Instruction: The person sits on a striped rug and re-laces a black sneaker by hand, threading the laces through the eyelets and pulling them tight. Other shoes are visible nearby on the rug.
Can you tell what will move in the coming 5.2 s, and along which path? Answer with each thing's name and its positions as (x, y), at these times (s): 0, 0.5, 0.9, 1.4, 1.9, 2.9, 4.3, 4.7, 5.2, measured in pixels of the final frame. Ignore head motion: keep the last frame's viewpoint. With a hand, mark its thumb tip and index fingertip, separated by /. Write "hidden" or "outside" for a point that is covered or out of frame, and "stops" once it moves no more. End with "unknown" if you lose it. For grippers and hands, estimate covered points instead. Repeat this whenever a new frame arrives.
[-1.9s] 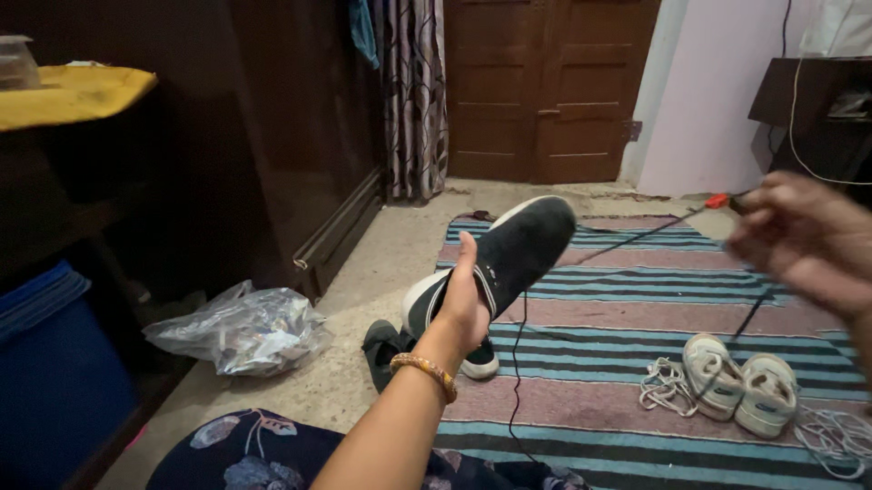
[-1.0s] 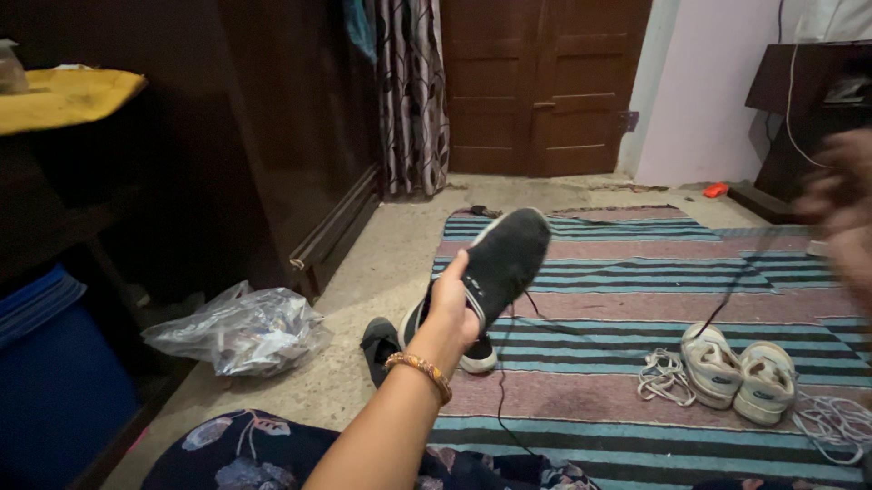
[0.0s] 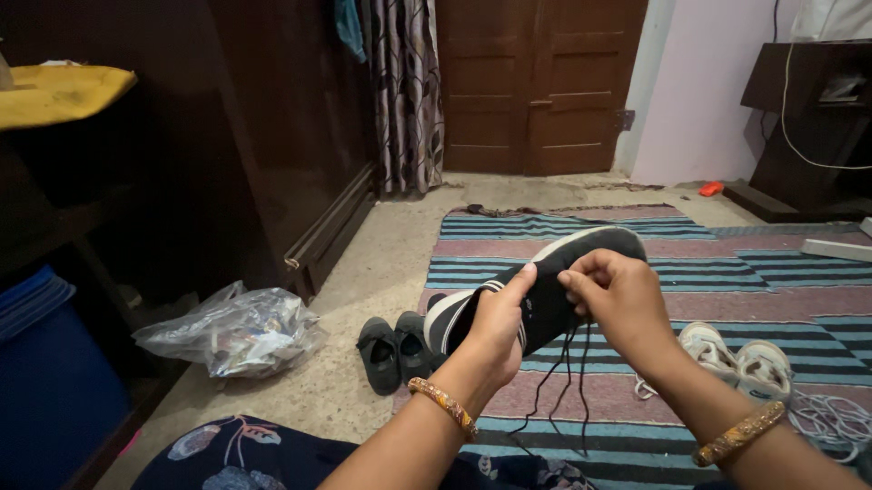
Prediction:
black sneaker with white sole: (541, 299) (541, 302) (529, 288) (519, 286) (521, 285) (522, 282) (515, 290) (514, 293) (523, 310)
black shoelace: (567, 367) (564, 367) (560, 370) (547, 368) (558, 367) (551, 363) (545, 368) (548, 369) (552, 379)
left hand: (528, 266)/(550, 276) (538, 274)/(552, 285) (555, 293)/(555, 299) (550, 293)/(549, 304) (551, 294)/(550, 297) (554, 292)/(554, 294) (546, 293)/(537, 310) (548, 297)/(539, 312) (545, 297)/(539, 300)
right hand: (564, 277)/(568, 282) (567, 276)/(575, 282) (563, 278)/(581, 282) (563, 293)/(561, 275) (563, 286)/(568, 290) (568, 289)/(574, 292) (556, 302)/(554, 303) (556, 305)/(558, 308) (556, 300)/(561, 298)

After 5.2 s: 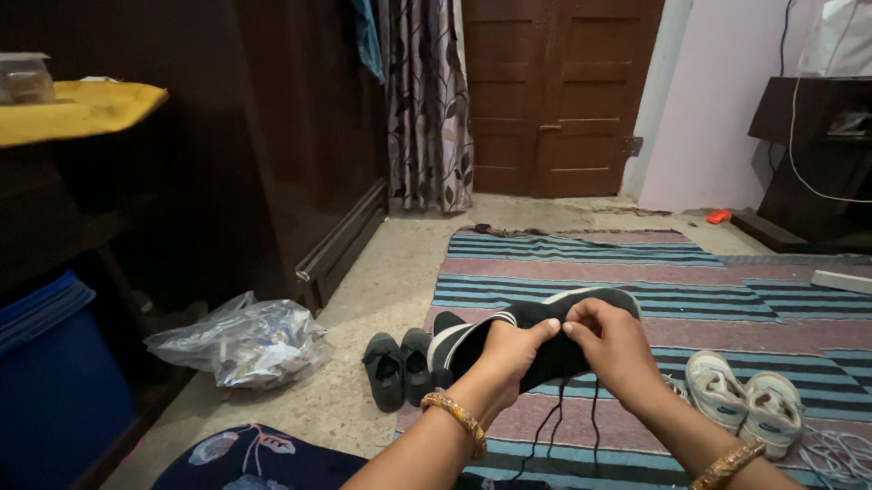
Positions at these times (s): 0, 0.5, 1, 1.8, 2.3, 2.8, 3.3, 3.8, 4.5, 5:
black sneaker with white sole: (534, 335) (542, 335) (528, 304) (529, 302) (523, 310) (523, 311) (523, 315) (517, 318) (526, 313) (520, 329)
black shoelace: (563, 406) (562, 402) (557, 381) (559, 379) (557, 391) (558, 387) (559, 390) (570, 403) (607, 272) (642, 301)
left hand: (557, 322)/(551, 326) (535, 303)/(542, 323) (547, 298)/(552, 316) (553, 298)/(556, 312) (549, 308)/(554, 316) (553, 311)/(555, 326) (553, 315)/(551, 329) (562, 322)/(556, 325) (538, 313)/(533, 314) (516, 325)/(514, 332)
right hand: (567, 326)/(572, 324) (564, 322)/(571, 318) (569, 317)/(574, 312) (576, 310)/(580, 307) (569, 318)/(573, 317) (570, 316)/(569, 321) (566, 317)/(566, 317) (568, 314)/(567, 303) (700, 237)/(697, 230) unknown

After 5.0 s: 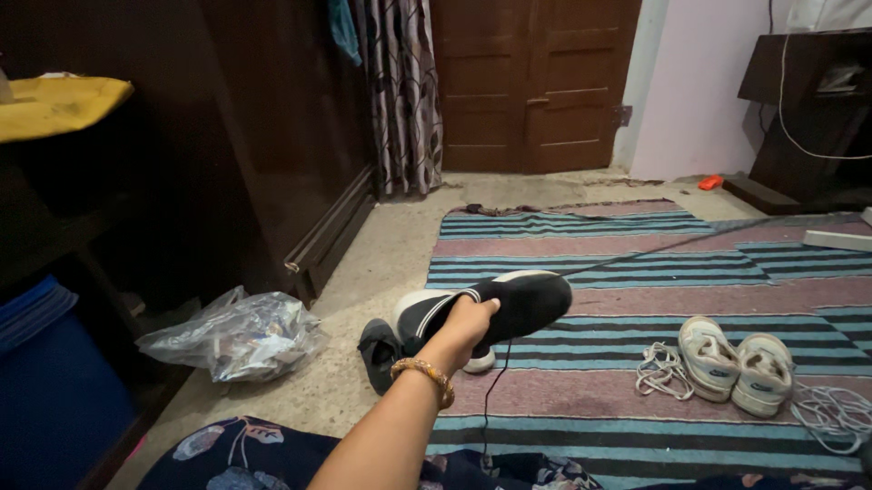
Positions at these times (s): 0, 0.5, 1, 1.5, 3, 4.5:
black sneaker with white sole: (501, 305) (520, 327) (532, 312) (527, 299) (528, 312) (519, 298)
black shoelace: (618, 269) (653, 295) (560, 331) (548, 343) (554, 364) (555, 355)
left hand: (497, 302)/(496, 308) (511, 308)/(505, 308) (533, 318)/(528, 303) (524, 317)/(517, 297) (533, 335)/(525, 313) (535, 323)/(518, 306)

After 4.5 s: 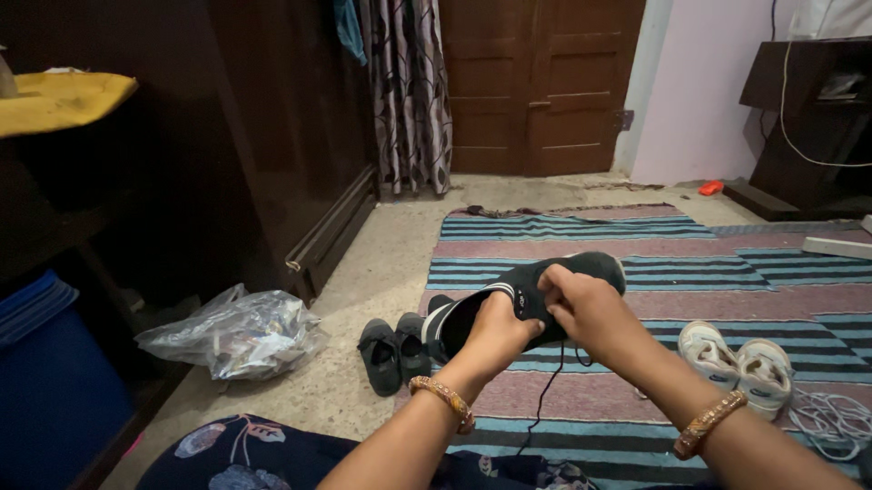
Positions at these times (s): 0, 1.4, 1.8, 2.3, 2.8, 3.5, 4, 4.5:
black sneaker with white sole: (526, 299) (523, 277) (528, 270) (526, 269) (526, 273) (528, 274) (489, 253) (418, 237)
black shoelace: (561, 357) (548, 356) (547, 351) (552, 351) (553, 355) (562, 359) (512, 328) (493, 322)
left hand: (542, 325)/(525, 308) (535, 301)/(523, 277) (534, 298)/(531, 267) (527, 293)/(525, 275) (520, 292)/(518, 286) (526, 289)/(524, 282) (483, 262)/(483, 245) (380, 221)/(415, 202)
right hand: (550, 305)/(547, 287) (544, 318)/(533, 302) (549, 305)/(543, 289) (547, 300)/(546, 279) (551, 308)/(541, 290) (553, 305)/(544, 288) (508, 345)/(502, 345) (538, 449)/(547, 456)

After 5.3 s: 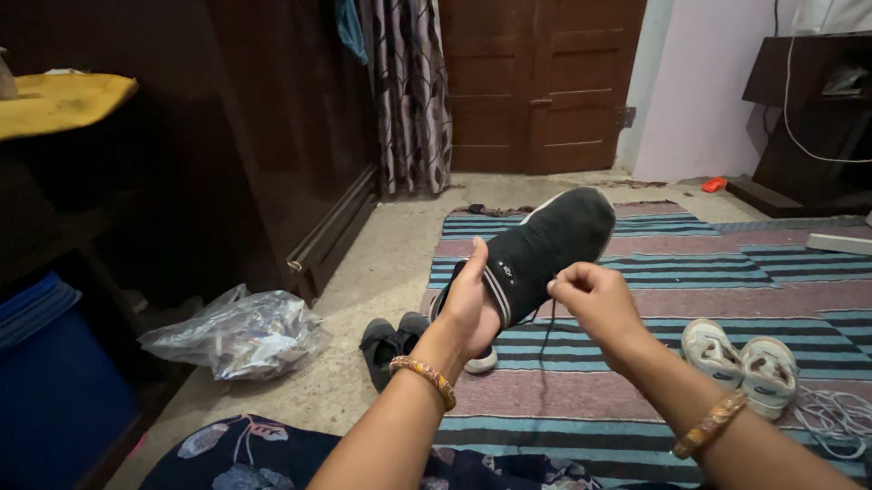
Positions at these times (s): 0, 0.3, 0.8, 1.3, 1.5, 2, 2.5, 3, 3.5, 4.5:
black sneaker with white sole: (529, 259) (489, 259) (431, 284) (487, 276) (507, 300) (518, 305) (522, 292) (538, 291) (540, 292) (525, 301)
black shoelace: (552, 313) (571, 246) (594, 241) (541, 322) (540, 355) (557, 367) (553, 356) (563, 352) (562, 351) (546, 377)
left hand: (479, 236)/(531, 238) (462, 233)/(498, 230) (426, 254)/(445, 256) (497, 270)/(503, 264) (548, 312)/(551, 303) (551, 319)/(555, 312) (541, 304)/(549, 299) (526, 275)/(538, 278) (530, 276)/(540, 280) (502, 275)/(511, 296)
right hand: (550, 283)/(552, 288) (633, 222)/(629, 229) (868, 169)/(844, 157) (631, 235)/(622, 238) (556, 282)/(547, 289) (548, 286)/(558, 280) (556, 280)/(560, 279) (567, 276)/(564, 273) (562, 279)/(560, 281) (535, 298)/(541, 297)

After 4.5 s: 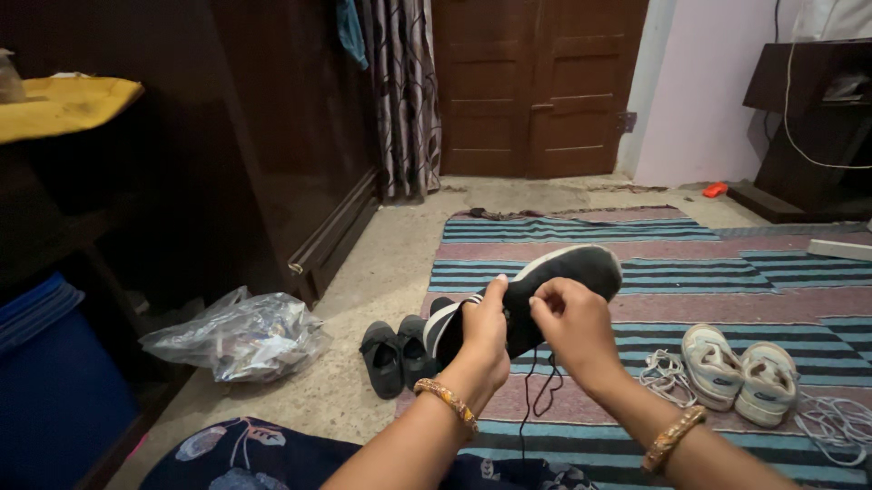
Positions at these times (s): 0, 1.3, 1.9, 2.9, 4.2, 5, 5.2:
black sneaker with white sole: (523, 302) (529, 306) (528, 302) (531, 308) (533, 297) (518, 279) (504, 273)
black shoelace: (545, 378) (550, 370) (549, 371) (560, 375) (547, 365) (538, 351) (541, 348)
left hand: (500, 276)/(510, 297) (522, 284)/(525, 293) (530, 285)/(529, 303) (524, 270)/(519, 294) (527, 273)/(525, 289) (534, 275)/(529, 301) (537, 278)/(535, 292)
right hand: (534, 299)/(540, 298) (540, 292)/(544, 290) (546, 292)/(550, 289) (549, 296)/(550, 275) (544, 287)/(556, 287) (549, 283)/(546, 287) (547, 276)/(541, 286)

